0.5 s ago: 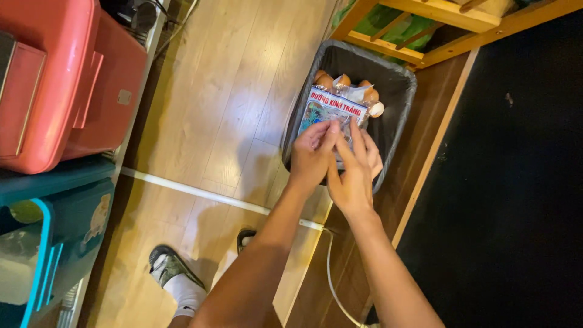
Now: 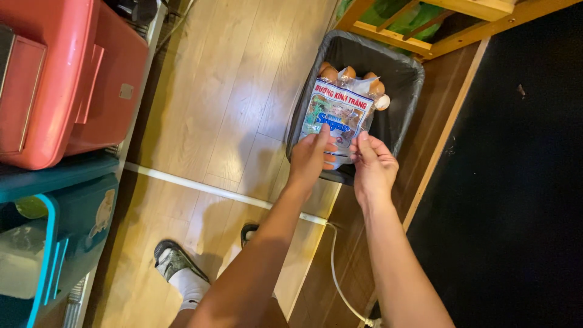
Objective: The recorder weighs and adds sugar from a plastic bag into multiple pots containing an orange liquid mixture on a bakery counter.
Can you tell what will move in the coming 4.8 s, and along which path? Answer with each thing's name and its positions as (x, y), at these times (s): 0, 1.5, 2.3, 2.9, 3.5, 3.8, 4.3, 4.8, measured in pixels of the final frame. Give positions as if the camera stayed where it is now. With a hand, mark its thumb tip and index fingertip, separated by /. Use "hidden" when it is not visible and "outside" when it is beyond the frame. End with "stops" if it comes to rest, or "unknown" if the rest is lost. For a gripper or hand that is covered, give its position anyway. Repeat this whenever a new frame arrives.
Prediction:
left hand: (325, 128)/(334, 143) (343, 142)/(342, 141) (346, 140)/(343, 143) (379, 144)/(384, 135) (394, 152)/(398, 127) (439, 152)/(433, 125) (362, 146)/(411, 143) (348, 163)/(342, 152)
right hand: (364, 135)/(359, 138) (355, 140)/(346, 139) (354, 146)/(345, 144) (348, 148)/(356, 123) (441, 125)/(373, 105) (384, 160)/(368, 146) (467, 180)/(393, 129) (367, 159)/(361, 174)

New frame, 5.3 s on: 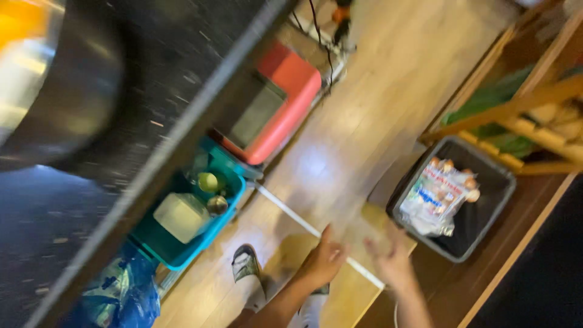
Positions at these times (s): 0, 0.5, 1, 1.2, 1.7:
left hand: (347, 249)/(334, 227) (174, 262)/(183, 236) outside outside outside

